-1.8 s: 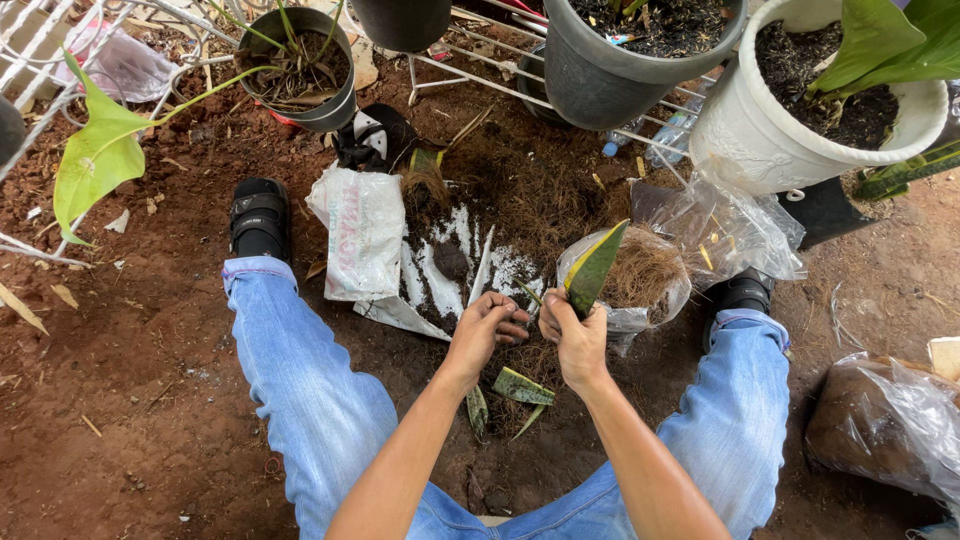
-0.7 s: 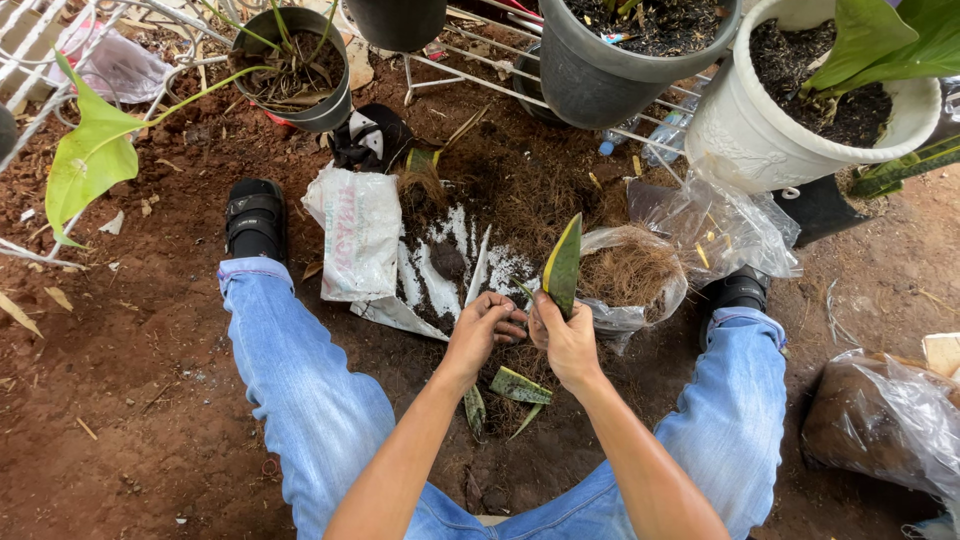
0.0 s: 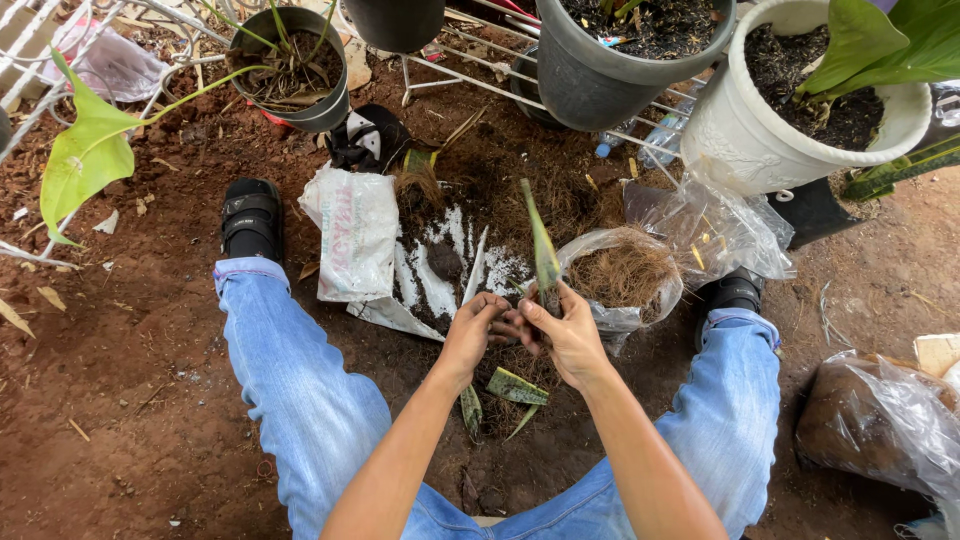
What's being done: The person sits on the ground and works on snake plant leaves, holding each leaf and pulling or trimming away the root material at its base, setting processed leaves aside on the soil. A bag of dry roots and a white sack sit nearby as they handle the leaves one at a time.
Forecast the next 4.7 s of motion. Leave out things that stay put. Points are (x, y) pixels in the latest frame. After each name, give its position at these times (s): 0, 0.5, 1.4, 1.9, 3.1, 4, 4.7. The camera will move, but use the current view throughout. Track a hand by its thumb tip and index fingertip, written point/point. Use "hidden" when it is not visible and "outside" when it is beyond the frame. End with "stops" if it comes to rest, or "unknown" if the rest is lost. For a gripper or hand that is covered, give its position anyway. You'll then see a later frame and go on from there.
yellow-edged snake plant leaf cutting: (545, 258) (548, 277) (582, 275) (582, 274) (555, 230) (492, 243) (463, 291)
left hand: (496, 302)/(506, 310) (500, 303)/(506, 311) (502, 302)/(509, 312) (502, 302)/(507, 311) (506, 298)/(500, 270) (491, 289)/(492, 276) (469, 320)/(464, 310)
right hand: (523, 306)/(526, 297) (515, 316)/(519, 318) (535, 305)/(543, 326) (540, 295)/(531, 316) (530, 279)/(517, 256) (469, 303)/(480, 270) (509, 348)/(509, 314)

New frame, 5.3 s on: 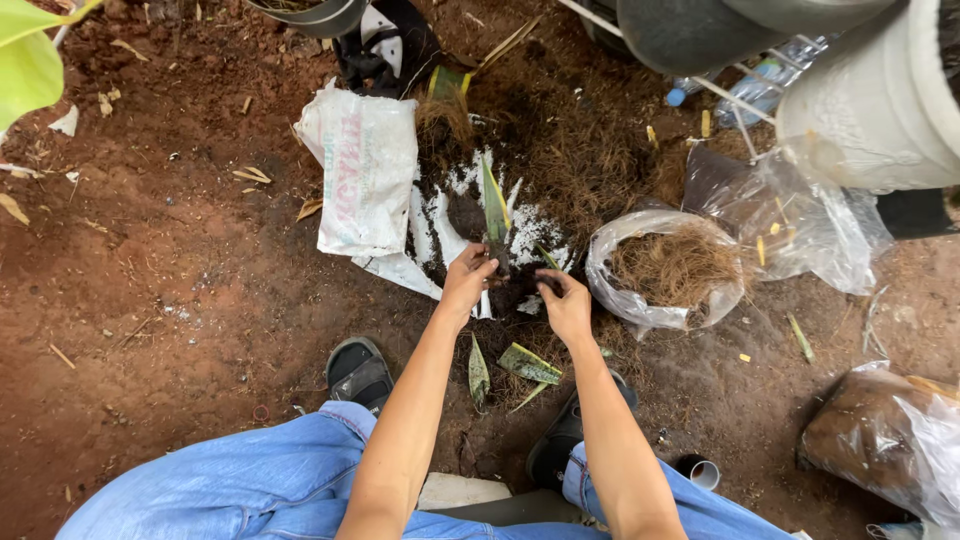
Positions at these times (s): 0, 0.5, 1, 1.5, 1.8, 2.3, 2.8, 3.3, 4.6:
yellow-edged snake plant leaf cutting: (497, 216) (481, 206) (508, 211) (501, 199) (498, 204) (516, 205) (524, 205) (517, 206) (485, 204)
left hand: (500, 254)/(496, 241) (488, 249)/(480, 226) (500, 257)/(502, 234) (500, 248)/(502, 220) (492, 246)/(496, 218) (508, 254)/(505, 225) (510, 255)/(508, 226) (503, 251)/(505, 231) (481, 240)/(484, 222)
right hand: (535, 280)/(537, 266) (517, 251)/(515, 246) (505, 264)/(506, 250) (524, 244)/(521, 231) (525, 243)/(529, 225) (513, 254)/(518, 252) (515, 252)/(519, 256) (509, 256)/(514, 260) (508, 251)/(501, 253)

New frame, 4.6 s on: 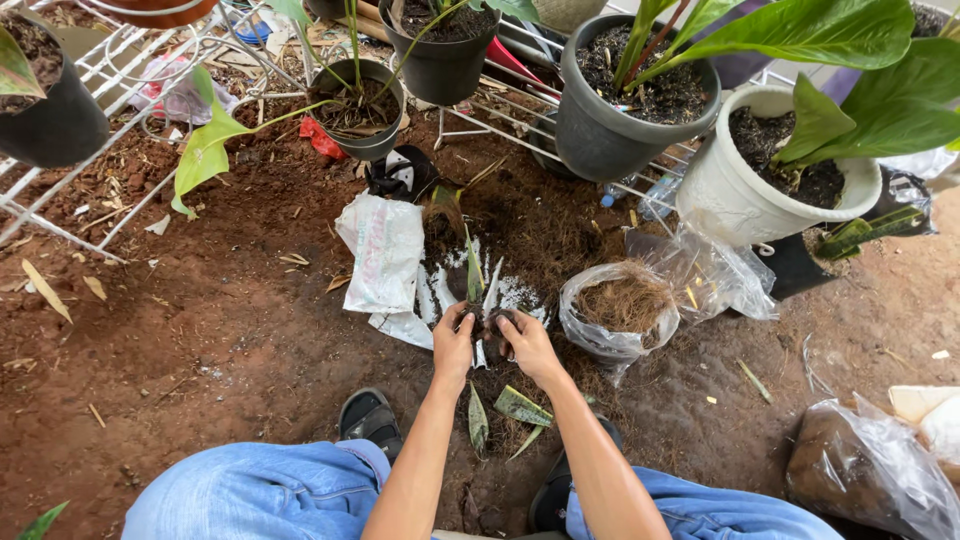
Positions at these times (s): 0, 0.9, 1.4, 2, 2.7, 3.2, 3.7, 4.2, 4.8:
left hand: (475, 300)/(476, 289) (493, 305)/(496, 294) (487, 300)/(495, 295) (485, 303)/(490, 297) (485, 309)/(487, 296) (483, 306)/(487, 295) (479, 311)/(487, 300) (479, 309)/(484, 302) (464, 308)/(474, 299)
right hand: (497, 321)/(491, 325) (493, 327)/(491, 326) (486, 326)/(484, 328) (486, 326)/(484, 332) (486, 328)/(483, 341) (490, 323)/(485, 332) (487, 326)/(488, 337) (480, 337)/(490, 338) (473, 345)/(477, 340)

